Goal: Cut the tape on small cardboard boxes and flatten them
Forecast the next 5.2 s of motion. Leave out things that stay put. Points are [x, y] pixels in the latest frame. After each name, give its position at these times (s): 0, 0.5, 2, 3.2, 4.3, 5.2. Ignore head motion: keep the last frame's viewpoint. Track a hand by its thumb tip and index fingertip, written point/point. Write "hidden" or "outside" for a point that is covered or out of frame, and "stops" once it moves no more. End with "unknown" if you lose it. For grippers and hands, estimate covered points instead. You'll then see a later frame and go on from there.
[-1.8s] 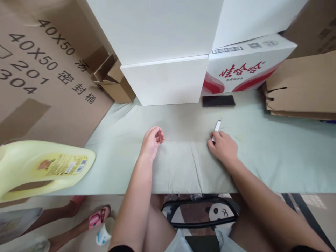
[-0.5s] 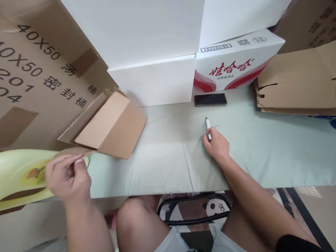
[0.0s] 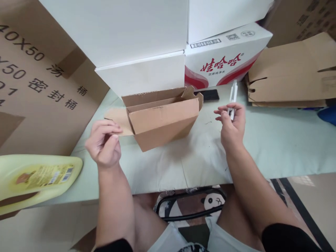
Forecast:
small brown cardboard box: [162, 120] [160, 125] [161, 146] [165, 144] [154, 120] [180, 137]
white utility knife: [233, 100] [214, 105] [216, 111] [211, 115] [217, 111] [201, 118]
left hand: [117, 135]/[120, 134] [144, 135]/[138, 127] [127, 137]/[143, 127] [146, 138]/[132, 121] [137, 136]/[145, 129] [181, 155]/[184, 138]
right hand: [221, 112]/[224, 109] [201, 121]/[208, 115] [208, 136]/[216, 125] [208, 149]/[214, 125] [206, 127]/[215, 119] [200, 145]/[193, 133]

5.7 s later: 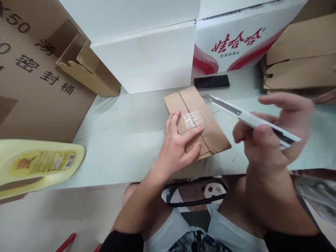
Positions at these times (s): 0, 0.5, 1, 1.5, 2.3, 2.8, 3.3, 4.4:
small brown cardboard box: [195, 122] [188, 120] [189, 120] [190, 119] [189, 120] [182, 120] [163, 113] [178, 108]
white utility knife: [215, 115] [217, 129] [212, 131] [217, 132] [226, 143] [258, 109] [214, 116] hidden
left hand: [197, 144]/[203, 128] [200, 144]/[204, 128] [203, 145]/[189, 120] [203, 144]/[189, 117] [200, 143]/[188, 117] [185, 139]/[182, 123] [136, 122]/[131, 117] [155, 130]/[155, 131]

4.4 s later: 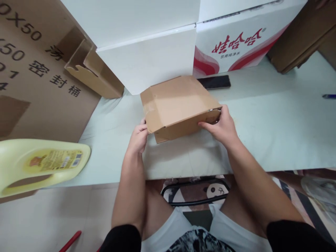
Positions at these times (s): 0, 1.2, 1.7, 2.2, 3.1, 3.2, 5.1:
small brown cardboard box: [180, 109] [174, 137] [197, 152] [191, 147] [174, 111] [178, 108] hidden
right hand: [198, 124]/[212, 113] [228, 117]/[208, 137] [212, 117]/[212, 127] [209, 119]/[210, 119] [205, 131]/[198, 122] [198, 133]/[193, 124] [241, 87]/[246, 90]

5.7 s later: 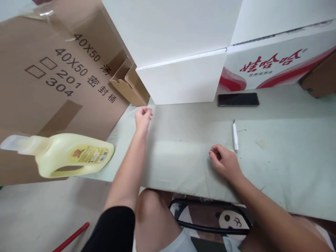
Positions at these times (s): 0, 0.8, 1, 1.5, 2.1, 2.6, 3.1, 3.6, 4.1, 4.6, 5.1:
small brown cardboard box: [130, 84] [128, 108] [138, 129] [204, 135] [206, 136] [206, 136] [206, 138] [194, 121] [209, 111] [209, 134] [209, 132]
left hand: [151, 110]/[147, 110] [112, 118]/[110, 123] [115, 143]/[112, 147] [165, 140]/[166, 132] [177, 131]/[179, 131] [179, 139]/[175, 123] [189, 161]/[185, 128] [168, 139]/[166, 121] [182, 131]/[195, 137] [185, 140]/[183, 144] [205, 153]/[211, 142]
right hand: [212, 152]/[212, 155] [209, 153]/[211, 157] [210, 154]/[211, 157] [251, 140]/[248, 137] [235, 142]/[231, 121] [243, 134]/[252, 110] [241, 135]/[229, 130] [248, 133]/[237, 112] [236, 142]/[230, 117] [222, 146]/[212, 135] [234, 131]/[234, 125]

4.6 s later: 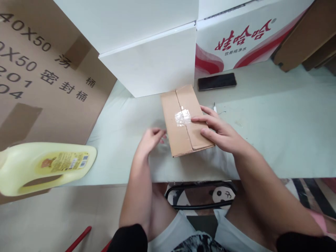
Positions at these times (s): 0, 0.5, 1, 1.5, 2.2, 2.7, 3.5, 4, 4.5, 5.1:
small brown cardboard box: [186, 120] [187, 119] [187, 119] [193, 121] [193, 120] [194, 121] [181, 118] [164, 109] [167, 110] [177, 111]
white utility knife: [215, 109] [216, 118] [227, 107] [263, 119] [218, 133] [232, 144] [256, 109] [219, 114] [218, 118] [221, 109]
left hand: [167, 130]/[167, 135] [184, 141]/[190, 128] [184, 140]/[190, 128] [194, 144]/[199, 131] [203, 149]/[201, 133] [202, 148]/[200, 133] [178, 139]/[173, 127] [144, 122]/[141, 120] [144, 127]/[143, 121] [150, 133]/[145, 128]
right hand: [199, 131]/[190, 122] [213, 115]/[213, 109] [227, 113]/[220, 103] [265, 99]/[246, 101] [207, 129]/[204, 129] [216, 139]/[214, 143] [247, 97]/[242, 97] [215, 121]/[213, 111] [220, 124]/[213, 114] [204, 126]/[207, 119]

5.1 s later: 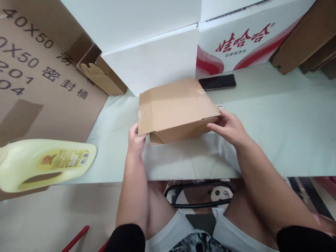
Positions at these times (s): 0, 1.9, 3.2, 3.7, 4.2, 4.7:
small brown cardboard box: [177, 111] [184, 143] hidden hidden hidden hidden
right hand: [204, 125]/[207, 118] [204, 123]/[204, 109] unknown

